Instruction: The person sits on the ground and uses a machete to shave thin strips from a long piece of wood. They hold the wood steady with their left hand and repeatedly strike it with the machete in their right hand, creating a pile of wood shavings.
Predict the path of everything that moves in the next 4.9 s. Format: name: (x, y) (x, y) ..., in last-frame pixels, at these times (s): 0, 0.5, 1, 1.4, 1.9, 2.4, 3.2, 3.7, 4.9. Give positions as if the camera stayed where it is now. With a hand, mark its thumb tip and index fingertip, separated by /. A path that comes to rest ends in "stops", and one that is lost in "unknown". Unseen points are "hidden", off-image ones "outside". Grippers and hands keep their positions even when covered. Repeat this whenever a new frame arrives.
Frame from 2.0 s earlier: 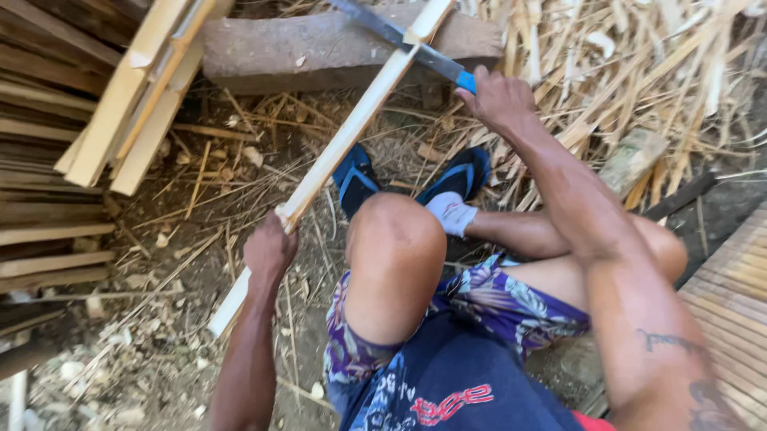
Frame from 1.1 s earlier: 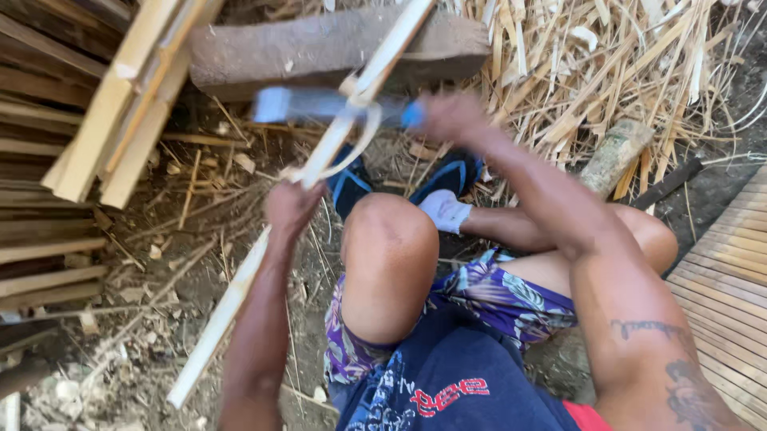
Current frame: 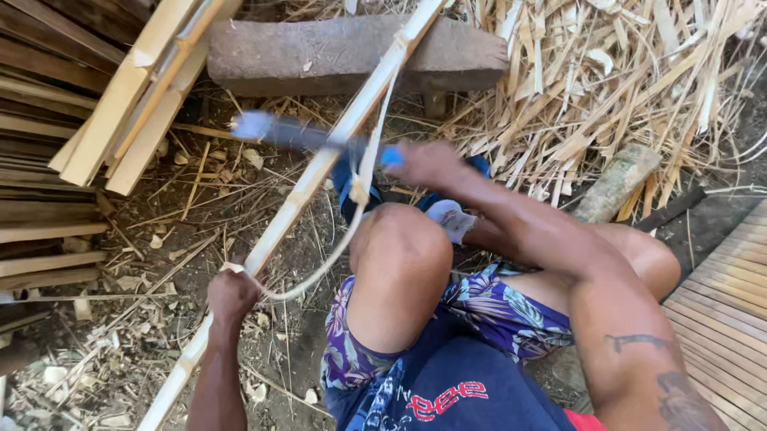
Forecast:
machete with blue handle: (333, 142) (474, 33) (513, 37) (472, 46) (417, 49) (377, 100) (480, 42) (401, 74) (479, 41)
long bamboo slat: (300, 194) (308, 201) (308, 201) (337, 154) (317, 189) (303, 210) (314, 203) (326, 196) (313, 194)
thin pale bamboo strip: (358, 192) (260, 320) (247, 205) (255, 237) (230, 300) (218, 316) (228, 344) hidden hidden
left hand: (261, 283)/(242, 278) (175, 300)/(149, 285) (182, 171)/(150, 132) (355, 156)/(331, 134) (322, 215)/(298, 208) (300, 233)/(287, 228) (367, 167)/(342, 152) (310, 226)/(296, 221) (241, 297)/(218, 299)
right hand: (397, 167)/(417, 158) (488, 81)/(513, 50) (529, 80)/(545, 51) (479, 95)/(505, 89) (444, 97)/(468, 92) (412, 143)/(436, 133) (481, 85)/(504, 92) (435, 126)/(461, 120) (474, 88)/(500, 78)

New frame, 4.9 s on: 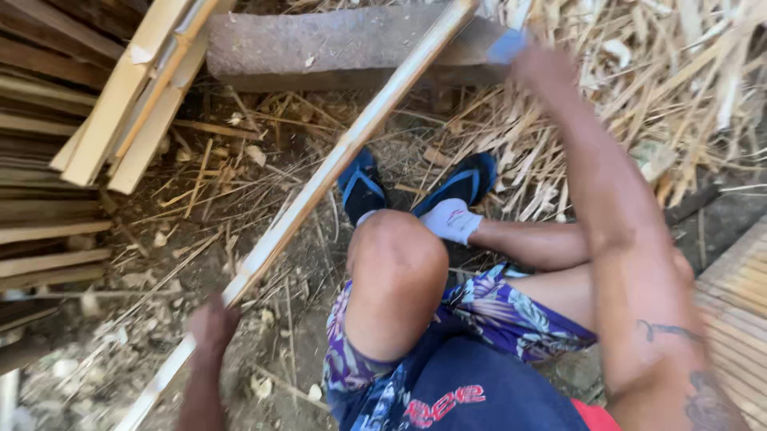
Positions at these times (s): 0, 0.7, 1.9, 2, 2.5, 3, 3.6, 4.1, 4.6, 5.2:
machete with blue handle: (482, 34) (582, 12) (645, 104) (684, 112) (544, 84) (747, 14) outside (519, 89) (507, 58) (536, 67)
long bamboo slat: (312, 192) (319, 173) (419, 203) (419, 203) (419, 203) (419, 203) (419, 203) (419, 203) (419, 203) (471, 111)
thin pale bamboo strip: hidden hidden (380, 195) (385, 190) (382, 192) (480, 138) (438, 112) (471, 92) hidden hidden
left hand: (241, 294)/(219, 295) (263, 259)/(239, 250) (449, 115)/(441, 116) (455, 106)/(447, 106) (468, 118)/(461, 117) (345, 225)/(341, 219) (426, 125)/(427, 118) (457, 101)/(453, 100) unknown
right hand: (476, 83)/(503, 72) (576, 20)/(582, 32) (597, 176)/(605, 163) (609, 180)/(621, 167) (511, 152)/(515, 154) (651, 46)/(658, 47) (715, 59)/(718, 37) (519, 162)/(526, 163) (494, 156)/(498, 154) (513, 124)/(522, 101)

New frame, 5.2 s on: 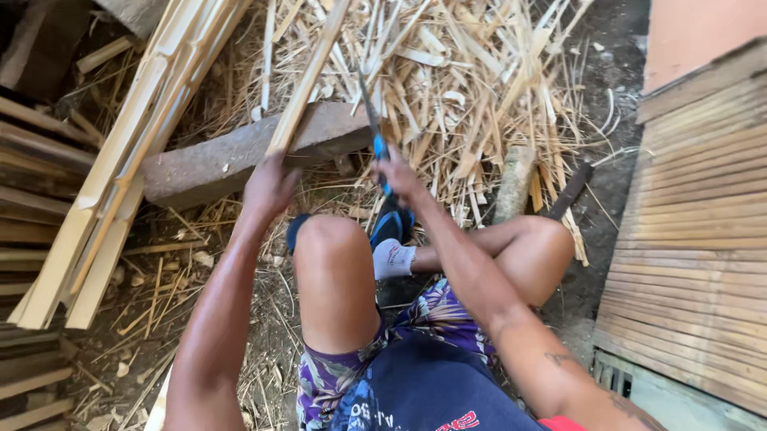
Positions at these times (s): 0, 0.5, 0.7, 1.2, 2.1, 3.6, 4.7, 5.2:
machete with blue handle: (373, 122) (364, 132) (362, 134) (364, 131) (374, 126) (269, 216) (295, 144) (304, 122)
long bamboo slat: (280, 144) (273, 160) (284, 131) (305, 163) (296, 139) (283, 148) (287, 158) (285, 164)
left hand: (302, 173)/(282, 148) (212, 304)/(200, 298) (265, 209)/(245, 177) (241, 336)/(212, 318) (246, 274)/(213, 251) (286, 241)/(265, 239) (291, 251)/(272, 248) (280, 278)/(250, 282)
right hand: (375, 164)/(377, 148) (368, 169)/(382, 139) (360, 179)/(366, 171) (358, 183)/(360, 189) (379, 177)/(370, 184) (318, 220)/(331, 204) (334, 179)/(350, 167) (334, 148)/(354, 147)

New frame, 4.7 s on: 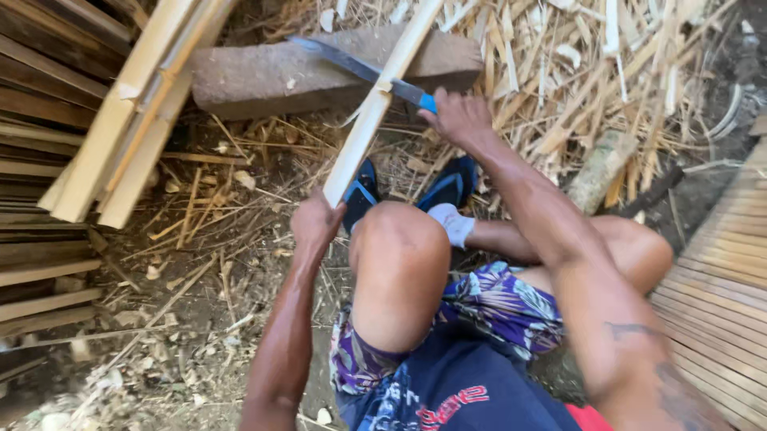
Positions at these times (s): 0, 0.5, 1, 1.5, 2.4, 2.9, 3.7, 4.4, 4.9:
machete with blue handle: (378, 77) (397, 52) (386, 52) (373, 75) (394, 54) (404, 53) (434, 40) (465, 36) (365, 84)
long bamboo slat: (378, 102) (371, 107) (353, 133) (345, 148) (325, 163) (320, 190) (307, 203) (333, 182) (334, 179)
thin tapered bamboo strip: hidden (336, 135) (279, 241) (281, 229) (241, 262) (242, 247) (216, 298) (273, 261) hidden
left hand: (348, 202)/(326, 193) (332, 228)/(299, 223) (320, 229)/(296, 216) (319, 219)/(303, 214) (327, 204)/(301, 188) (305, 238)/(279, 230) (277, 279)/(255, 274) (376, 148)/(353, 138) (333, 203)/(313, 199)
right hand: (413, 131)/(433, 119) (426, 96)/(447, 97) (424, 98)/(447, 96) (412, 128)/(433, 118) (414, 100)/(436, 104) (427, 93)/(447, 89) (451, 79)/(469, 87) (466, 74)/(487, 82) (411, 115)/(434, 106)

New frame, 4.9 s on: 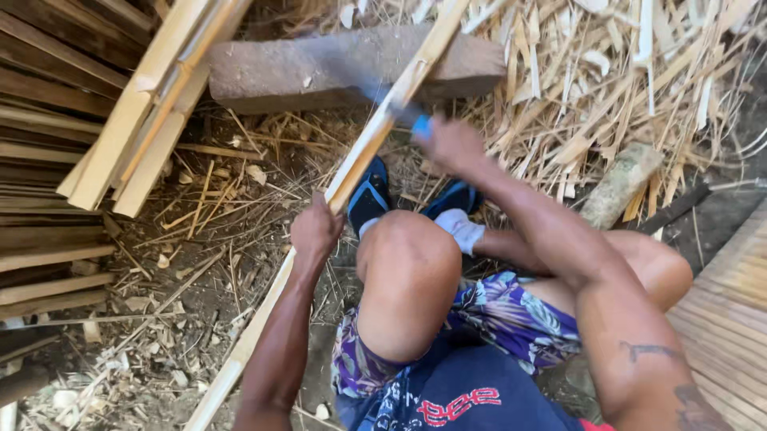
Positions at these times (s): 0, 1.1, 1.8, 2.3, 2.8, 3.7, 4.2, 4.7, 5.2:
machete with blue handle: (378, 91) (444, 38) (410, 73) (408, 60) (411, 67) (502, 93) (671, 104) (511, 86) (701, 64)
long bamboo slat: (342, 186) (361, 152) (364, 151) (335, 188) (323, 196) (306, 193) (320, 192) stops
thin tapered bamboo strip: hidden (268, 265) hidden hidden hidden (294, 197) (328, 208) (320, 228) (419, 182)
left hand: (339, 210)/(320, 204) (354, 199)/(322, 161) (314, 254)/(298, 247) (269, 299)/(259, 292) (261, 301)/(251, 289) (320, 162)/(307, 148) (444, 113)/(438, 114) (463, 148)/(456, 149) (303, 240)/(295, 228)
right hand: (424, 124)/(448, 116) (469, 95)/(490, 101) (434, 124)/(454, 127) (438, 110)/(459, 107) (432, 119)/(454, 105) (503, 148)/(492, 157) (577, 176)/(586, 158) (487, 146)/(489, 150) (662, 62)/(666, 65)

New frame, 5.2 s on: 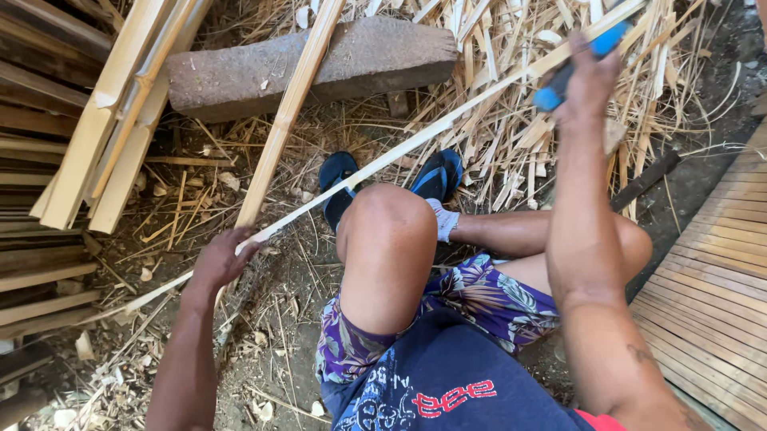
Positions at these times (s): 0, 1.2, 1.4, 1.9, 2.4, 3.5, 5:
machete with blue handle: (614, 34) (420, 54) (421, 45) (465, 50) (401, 52) (299, 153) (303, 126)
long bamboo slat: (254, 198) (254, 198) (254, 198) (229, 215) (265, 205) (263, 214) (280, 212)
thin tapered bamboo strip: (366, 171) (441, 68) (564, 83) hidden hidden hidden hidden
left hand: (260, 239)/(253, 229) (432, 111)/(436, 105) (503, 73)/(539, 59) (225, 229)/(221, 233) (278, 202)/(277, 204) (257, 239)/(263, 255) (267, 248)/(265, 254)
right hand: (578, 34)/(584, 38) (423, 147)/(434, 144) (428, 146)/(438, 136) (451, 113)/(453, 115) (411, 104)/(428, 106) (364, 144)/(380, 130) (369, 146)/(387, 130)

